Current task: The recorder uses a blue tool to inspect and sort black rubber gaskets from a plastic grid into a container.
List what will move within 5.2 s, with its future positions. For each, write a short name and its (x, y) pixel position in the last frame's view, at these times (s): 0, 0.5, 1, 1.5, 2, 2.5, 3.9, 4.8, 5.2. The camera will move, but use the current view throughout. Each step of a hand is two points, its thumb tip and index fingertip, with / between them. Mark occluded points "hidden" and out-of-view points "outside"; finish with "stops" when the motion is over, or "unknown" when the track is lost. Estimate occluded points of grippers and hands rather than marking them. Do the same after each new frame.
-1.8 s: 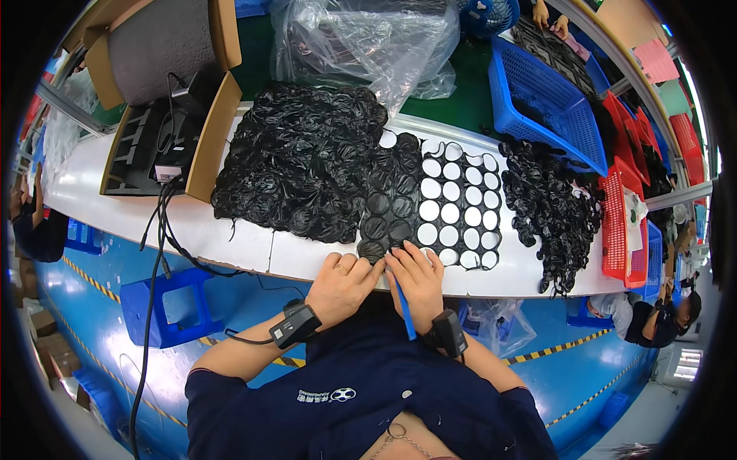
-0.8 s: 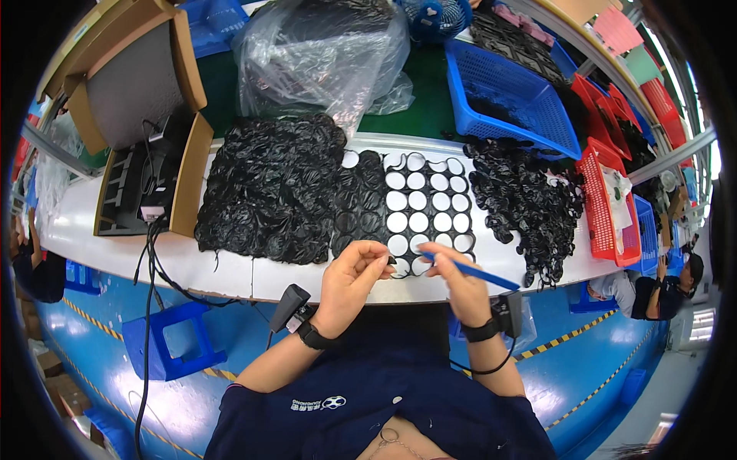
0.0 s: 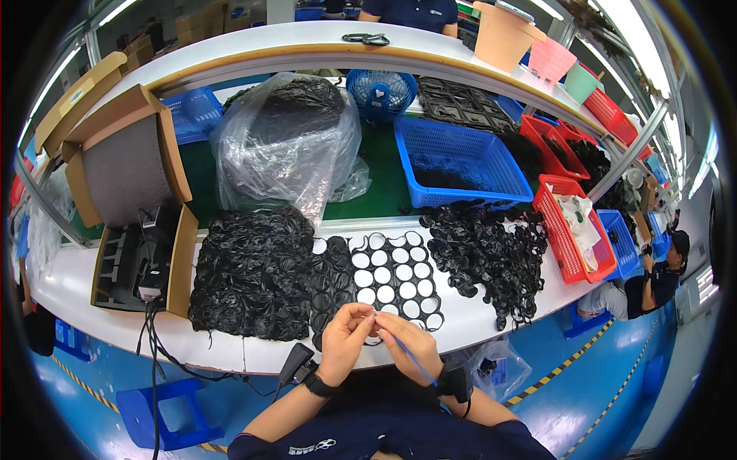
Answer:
blue pen-shaped tool: (415, 360) (533, 266) (529, 266) (458, 308) (379, 334) (362, 365) (433, 286) (375, 288) (374, 288)
left hand: (369, 317)/(370, 308) (324, 339)/(330, 329) (322, 344)/(326, 335) (317, 341)/(321, 330) (333, 331)/(328, 308) (336, 331)/(330, 307) (335, 318)/(327, 293) (335, 300)/(329, 277) unknown
right hand: (385, 334)/(382, 320) (515, 252)/(514, 242) (512, 256)/(510, 253) (429, 297)/(425, 288) (352, 329)/(350, 323) (347, 333)/(344, 321) (423, 266)/(426, 256) (347, 287)/(344, 282) (347, 285)/(344, 281)

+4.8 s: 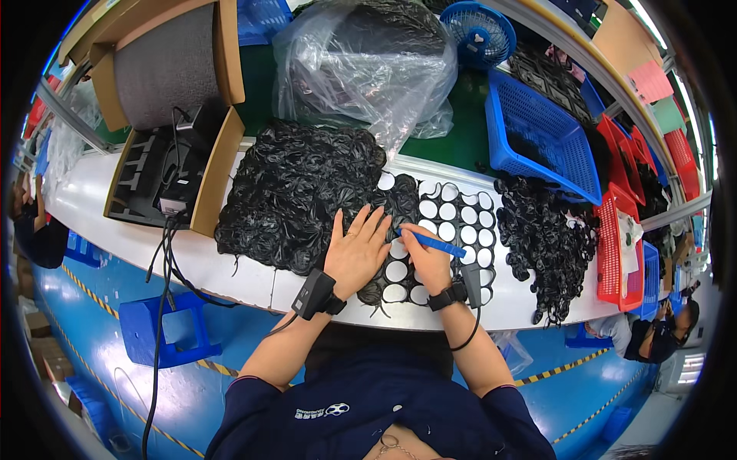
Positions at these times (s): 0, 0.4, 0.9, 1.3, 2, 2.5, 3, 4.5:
blue pen-shaped tool: (433, 243) (432, 242) (422, 256) (523, 246) (438, 220) (396, 246) (493, 220) (537, 238)
right hand: (404, 234)/(401, 227) (405, 232)/(401, 226) (401, 236)/(401, 226) (498, 221)/(499, 213) (407, 210)/(403, 204) (399, 218)/(399, 202) (468, 205)/(466, 198) (524, 214)/(526, 208)

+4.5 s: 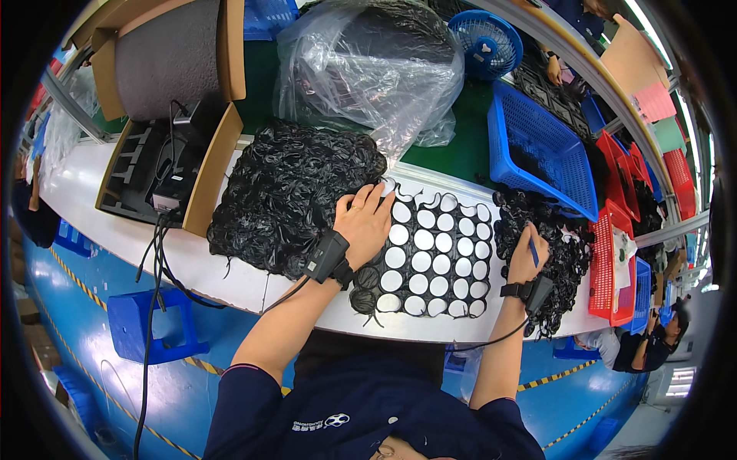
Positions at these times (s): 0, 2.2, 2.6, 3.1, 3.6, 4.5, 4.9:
blue pen-shaped tool: (533, 251) (415, 246) (390, 270) (461, 267) (413, 270) (520, 266) (409, 296)
left hand: (386, 215)/(389, 194) (362, 264)/(364, 242) (362, 264)/(365, 240) (360, 268)/(364, 247) (356, 288)/(363, 268) (356, 287)/(364, 266) (351, 307)/(358, 289)
right hand: (521, 226)/(523, 221) (382, 239)/(378, 233) (375, 248)/(374, 235) (429, 254)/(426, 247) (382, 265)/(378, 258) (517, 241)/(522, 232) (377, 291)/(373, 282)

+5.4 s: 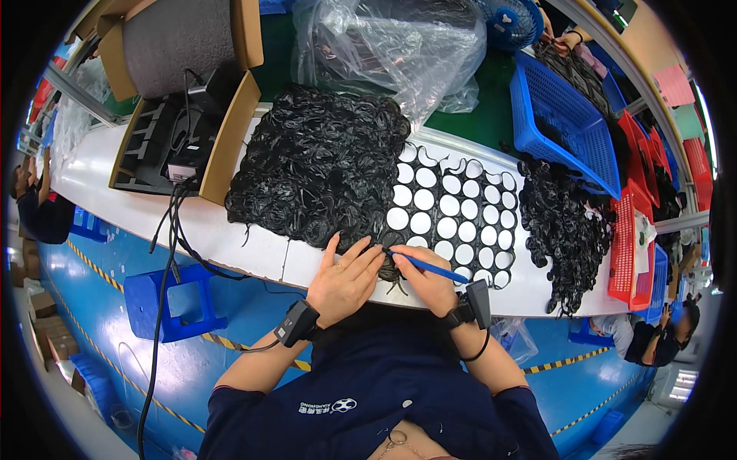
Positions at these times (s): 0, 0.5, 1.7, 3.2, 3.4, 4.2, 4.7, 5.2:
blue pen-shaped tool: (430, 267) (432, 264) (427, 289) (511, 317) (509, 317) (515, 297) (521, 290) (517, 274)
left hand: (372, 275)/(382, 257) (371, 275)/(381, 257) (364, 288)/(374, 279) (469, 297)/(483, 284) (468, 296)/(482, 285) (476, 293)/(485, 274) (475, 293)/(484, 274) (478, 274)/(487, 253)
right hand: (398, 258)/(395, 249) (398, 257)/(396, 250) (392, 281)/(390, 273) (493, 295)/(495, 288) (492, 294)/(494, 287) (498, 275)/(497, 267) (524, 259)/(528, 251) (500, 254)/(499, 245)

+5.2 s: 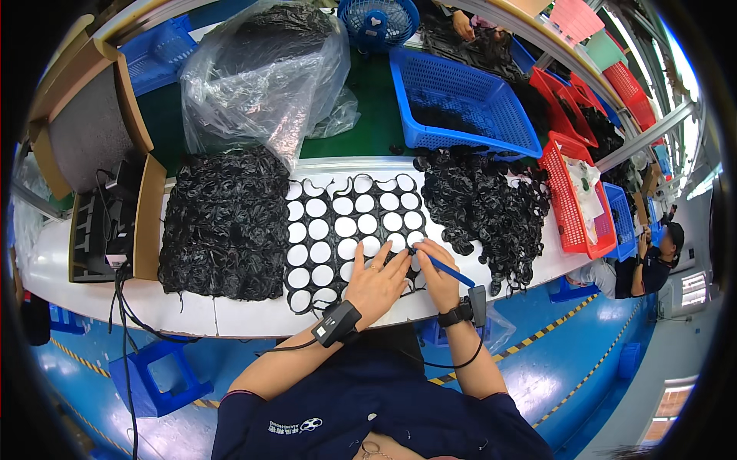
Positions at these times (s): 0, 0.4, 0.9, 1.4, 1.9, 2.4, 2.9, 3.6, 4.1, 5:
blue pen-shaped tool: (446, 269) (445, 269) (467, 249) (442, 241) (420, 258) (451, 218) (438, 221) (462, 195) (438, 201) (437, 213)
left hand: (404, 281)/(406, 258) (404, 282)/(407, 258) (402, 282)/(407, 258) (399, 260)/(402, 235) (401, 260)/(402, 235) (402, 234)/(405, 214) (395, 233)/(397, 211) (396, 220)/(398, 200) (396, 218)/(394, 196) (377, 223)/(377, 201)
right hand: (420, 255)/(418, 247) (421, 254)/(418, 246) (460, 221)/(463, 211) (417, 228)/(412, 224) (408, 233)/(408, 223) (423, 206)/(419, 200) (412, 210)/(408, 204) (441, 173)/(439, 167) (410, 191)/(405, 186) (408, 197)/(404, 191)

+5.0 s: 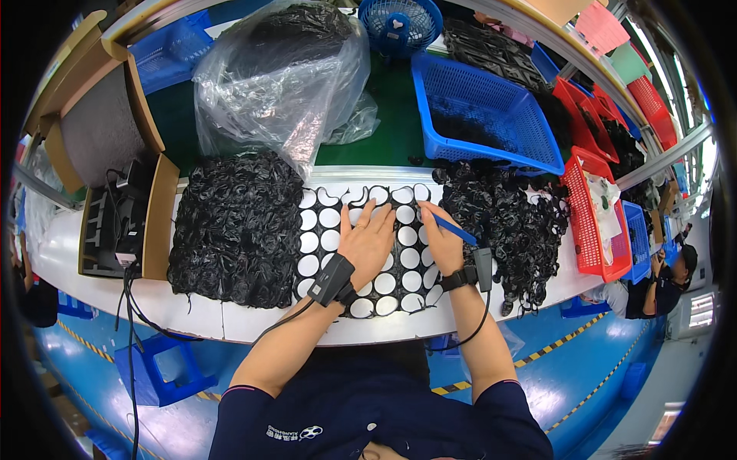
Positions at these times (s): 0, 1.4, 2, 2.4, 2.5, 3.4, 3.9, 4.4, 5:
blue pen-shaped tool: (454, 229) (430, 217) (453, 201) (445, 205) (447, 203) (471, 193) (455, 199) (465, 208) (450, 208)
left hand: (391, 235)/(393, 213) (390, 235)/(391, 215) (390, 235)/(392, 213) (398, 224)/(401, 204) (400, 223)/(403, 203) (403, 222)/(402, 202) (400, 199)/(402, 185) (393, 193)/(392, 192) (390, 194)/(388, 190)
right hand: (425, 211)/(422, 204) (404, 202)/(401, 196) (433, 183)/(432, 175) (420, 188)/(417, 179) (419, 187)/(416, 179) (448, 170)/(437, 162) (429, 185)/(420, 180) (439, 191)/(428, 187) (428, 187)/(418, 182)

